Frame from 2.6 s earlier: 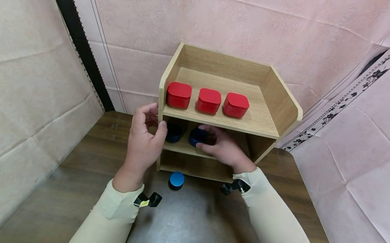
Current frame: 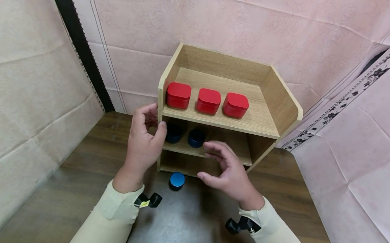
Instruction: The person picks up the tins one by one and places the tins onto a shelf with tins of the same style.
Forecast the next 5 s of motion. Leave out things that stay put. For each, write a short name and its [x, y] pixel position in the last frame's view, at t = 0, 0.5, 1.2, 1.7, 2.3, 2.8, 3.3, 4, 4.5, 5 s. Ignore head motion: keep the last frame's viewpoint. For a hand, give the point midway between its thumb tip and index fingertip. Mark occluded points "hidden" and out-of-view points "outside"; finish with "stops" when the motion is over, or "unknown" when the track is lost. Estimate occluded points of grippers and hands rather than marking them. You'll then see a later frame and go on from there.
round blue tin: [177, 181] [177, 181] [177, 181] [177, 181] [177, 181] [177, 181] [178, 181] [180, 180] [183, 180] [191, 175]
right hand: [201, 160] [190, 172] [181, 173] [180, 172] [176, 177] [175, 180] [176, 181] [178, 181] [180, 181] [188, 176]

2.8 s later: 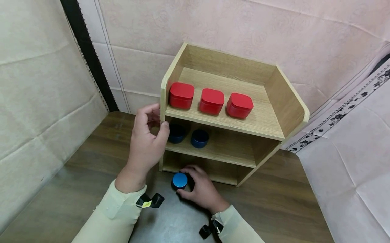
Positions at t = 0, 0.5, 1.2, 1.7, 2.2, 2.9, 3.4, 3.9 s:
round blue tin: [179, 182] [180, 182] [182, 181] [185, 181] [193, 176] [217, 151] [222, 140] hidden
right hand: [178, 181] [178, 182] [181, 181] [182, 181] [191, 177] [215, 152] [221, 140] unknown

